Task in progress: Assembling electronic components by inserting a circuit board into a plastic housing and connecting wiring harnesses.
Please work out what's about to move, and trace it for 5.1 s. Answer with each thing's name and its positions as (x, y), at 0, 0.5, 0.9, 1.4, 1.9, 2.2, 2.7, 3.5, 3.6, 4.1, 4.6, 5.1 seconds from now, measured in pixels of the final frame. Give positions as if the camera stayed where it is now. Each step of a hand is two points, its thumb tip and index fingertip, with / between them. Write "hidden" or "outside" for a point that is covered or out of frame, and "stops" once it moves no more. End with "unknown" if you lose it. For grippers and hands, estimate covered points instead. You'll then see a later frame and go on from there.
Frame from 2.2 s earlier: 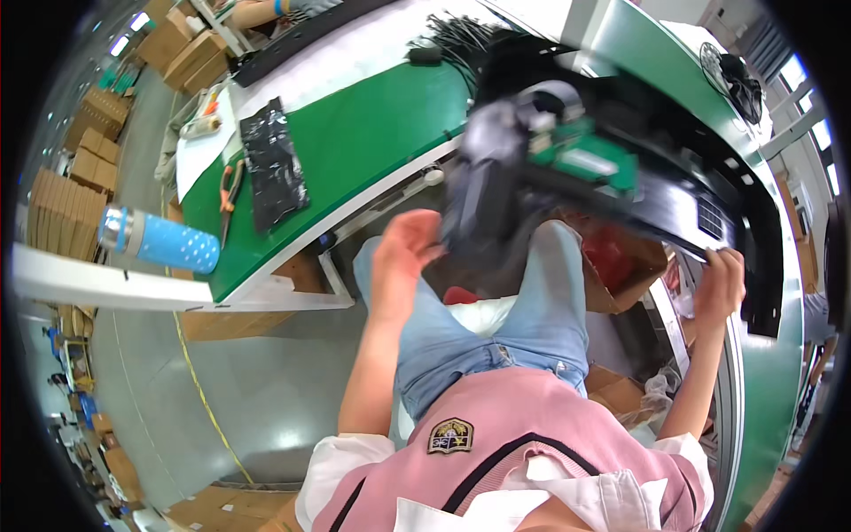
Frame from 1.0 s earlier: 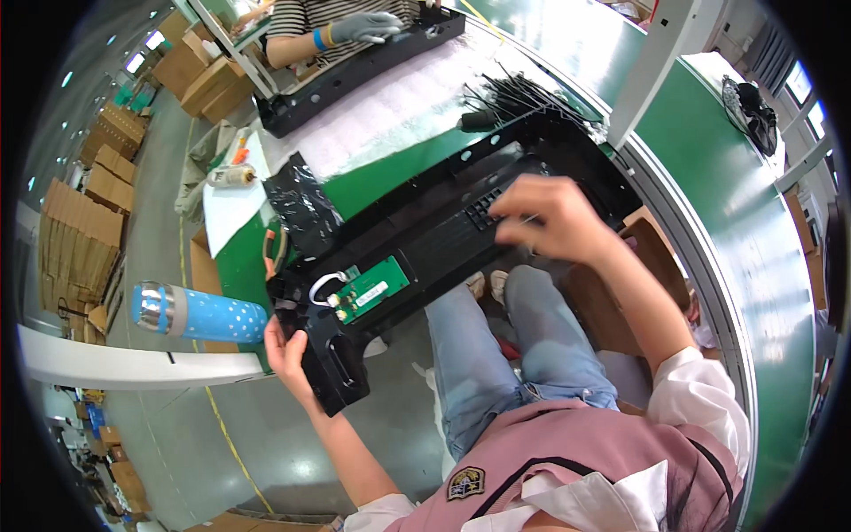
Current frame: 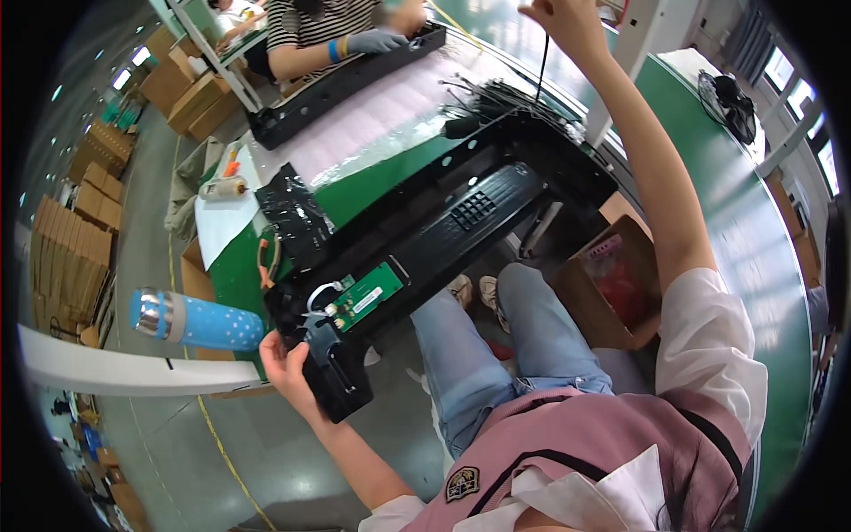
black plastic housing with green circuit board: (432, 246) (405, 263) (405, 263) (405, 263) (408, 257) (408, 254) (412, 251) (416, 247) (416, 250) (415, 249) (409, 240) (441, 229)
black cable with white connectors: (543, 66) (437, 175) (263, 404) (274, 399) (254, 378) (254, 375) (259, 351) (256, 355) (255, 345) stops
left hand: (300, 346)/(282, 328) (267, 335)/(230, 324) (326, 316)/(330, 275) (360, 314)/(365, 293) (327, 336)/(327, 335) (333, 333)/(329, 330) (341, 319)/(343, 316) (360, 324)/(352, 278) (361, 320)/(349, 277) (361, 319)/(351, 271) (336, 274)/(327, 241) (366, 330)/(358, 320)
right hand: (527, 12)/(548, 20) (481, 58)/(499, 54) (379, 273)/(374, 265) (373, 316)/(381, 303) (387, 278)/(396, 260) (392, 279)/(391, 253) (387, 285)/(391, 271) (400, 299)/(405, 294) (408, 313)/(414, 309) (423, 324)/(422, 311) (394, 299)/(392, 295) (392, 243)/(398, 232)

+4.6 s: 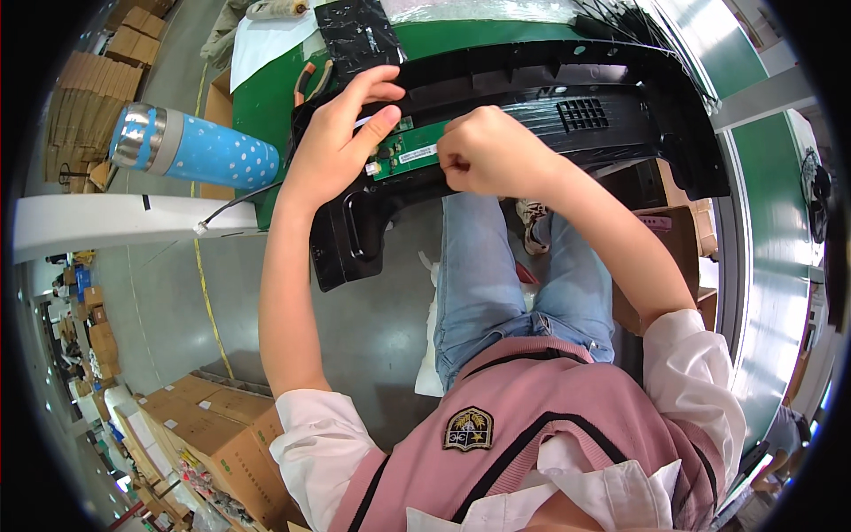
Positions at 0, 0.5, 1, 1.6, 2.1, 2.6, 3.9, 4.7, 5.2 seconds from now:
black plastic housing with green circuit board: (503, 113) (529, 120) (508, 131) stops
black adhesive foam strip: hidden hidden hidden hidden hidden outside hidden (612, 40) (526, 100)
yellow backing paper strip: hidden hidden hidden hidden outside (596, 44) (608, 38) (608, 61) (608, 61)
left hand: (399, 118)/(400, 77) (411, 199)/(405, 183) (408, 174)/(403, 159) outside (670, 34)/(668, 24) (617, 55)/(628, 47) (647, 39)/(670, 90) outside (540, 107)/(560, 81)
right hand: (457, 173)/(455, 167) (488, 106)/(498, 97) unknown

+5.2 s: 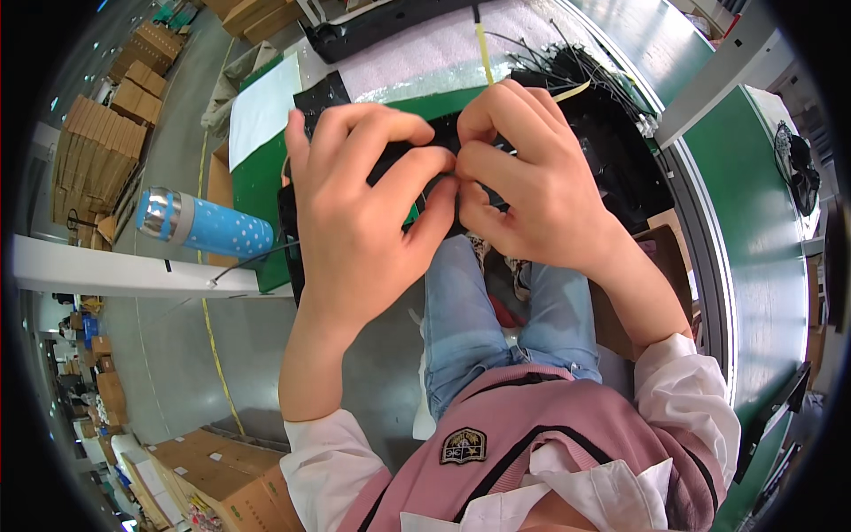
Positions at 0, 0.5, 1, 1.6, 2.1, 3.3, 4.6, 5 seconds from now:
black adhesive foam strip: (425, 176) (409, 209) (400, 230) (410, 235) hidden hidden (358, 243) (354, 244)
left hand: (428, 182)/(432, 161) (352, 206)/(345, 188) (415, 274)/(378, 226) (405, 289)/(389, 231) (404, 292)/(396, 238) (401, 286)/(395, 236) (341, 266)/(352, 240) (343, 265)/(352, 239)
right hand: (473, 187)/(478, 170) (448, 226)/(430, 213) (429, 220)/(407, 228) (421, 234)/(408, 228) (433, 174)/(414, 158) (423, 190)/(414, 178) (396, 264)/(363, 247) (385, 265)/(354, 248)

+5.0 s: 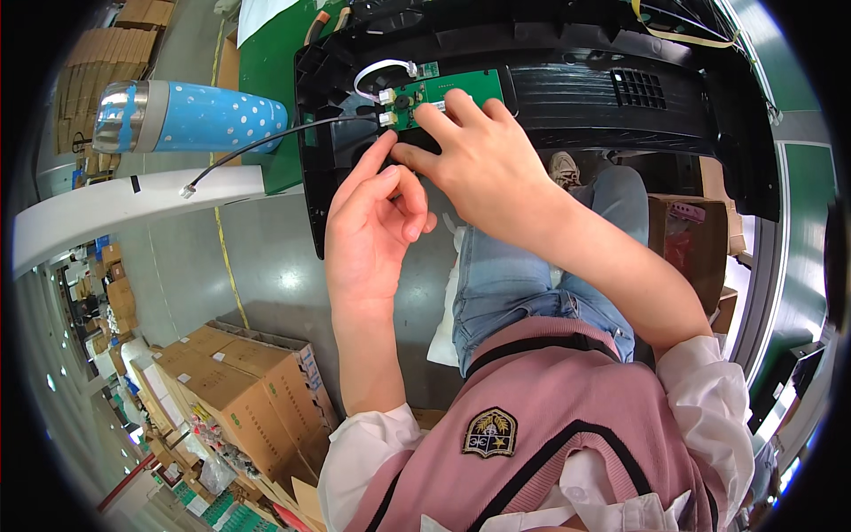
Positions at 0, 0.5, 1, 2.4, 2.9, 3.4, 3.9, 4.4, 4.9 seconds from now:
black plastic housing with green circuit board: (539, 90) (539, 90) (539, 90) (582, 83) (576, 102) outside outside outside outside
black plastic housing with green circuit board: hidden hidden hidden (817, 334) (817, 334) (817, 334) (822, 301) (806, 345) (775, 311)
black adhesive foam strip: (402, 138) (360, 146) hidden hidden hidden hidden hidden hidden hidden
left hand: (386, 169)/(398, 131) (312, 205)/(346, 128) (416, 214)/(326, 171) (335, 212)/(305, 191) (309, 306)/(354, 241) (296, 192)/(321, 108) (360, 54)/(376, 39) (731, 259)/(722, 251) (683, 249)/(693, 232)
right hand: (440, 171)/(400, 144) (399, 165)/(386, 142) (424, 103)/(432, 100) (405, 185)/(407, 176) (433, 313)/(429, 311) (754, 314)/(766, 317) (786, 309)/(798, 310) (744, 326)/(767, 328) (728, 351)/(768, 335)

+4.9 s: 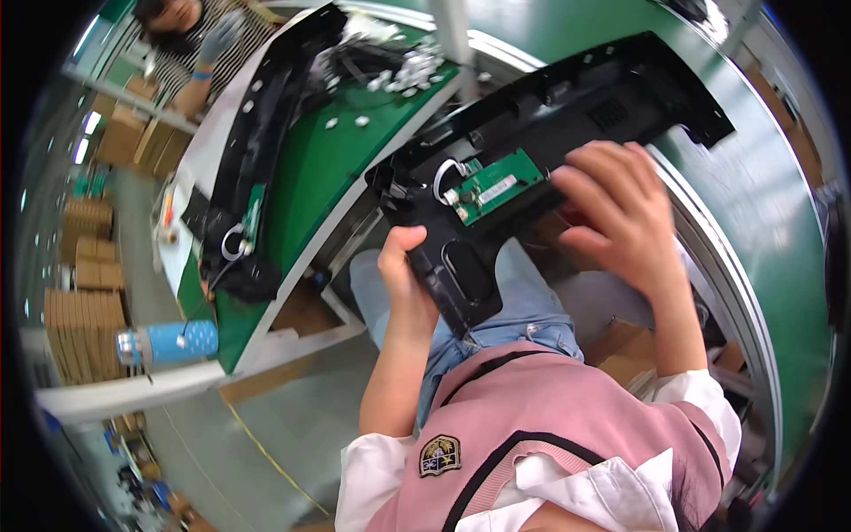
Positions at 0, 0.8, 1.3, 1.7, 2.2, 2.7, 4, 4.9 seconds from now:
black plastic housing with green circuit board: (259, 146) (259, 146) (259, 146) (259, 146) (269, 158) (246, 137) (204, 119) (204, 119)
black plastic housing with green circuit board: (545, 153) (387, 252) (377, 257) (369, 247) (374, 244) (369, 237) (326, 194) (335, 206)
left hand: (417, 229)/(440, 204) (311, 385)/(315, 345) (301, 392)/(303, 353) (299, 389)/(300, 353) (302, 384)/(303, 353) (302, 383)/(301, 351) (237, 298)/(217, 285) (256, 285)/(244, 274)
right hand: (577, 232)/(571, 173) (449, 262)/(423, 249) (437, 266)/(409, 253) (354, 304)/(329, 267) (286, 183)/(274, 175) (253, 163)/(247, 160) (304, 258)/(307, 250) (328, 294)/(326, 284)

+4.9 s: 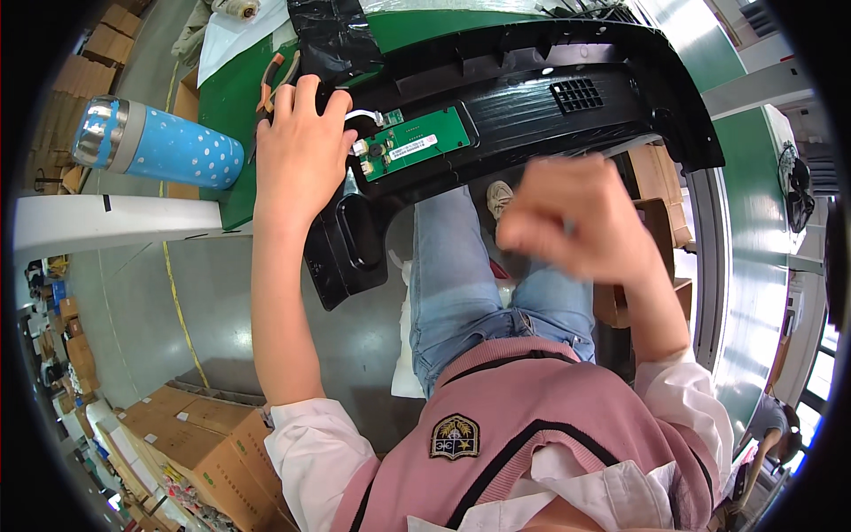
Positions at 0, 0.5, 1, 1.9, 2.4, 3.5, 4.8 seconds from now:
black cable with white connectors: hidden hidden hidden outside (195, 185) (221, 168) (300, 179)
left hand: (343, 126)/(339, 102) (356, 104)/(339, 100) (332, 106)/(327, 94) (316, 64)/(311, 38) outside (343, 170)/(343, 159) (353, 99)/(337, 99)
right hand: (504, 225)/(512, 212) (450, 171)/(448, 162) (507, 50)/(485, 38) unknown

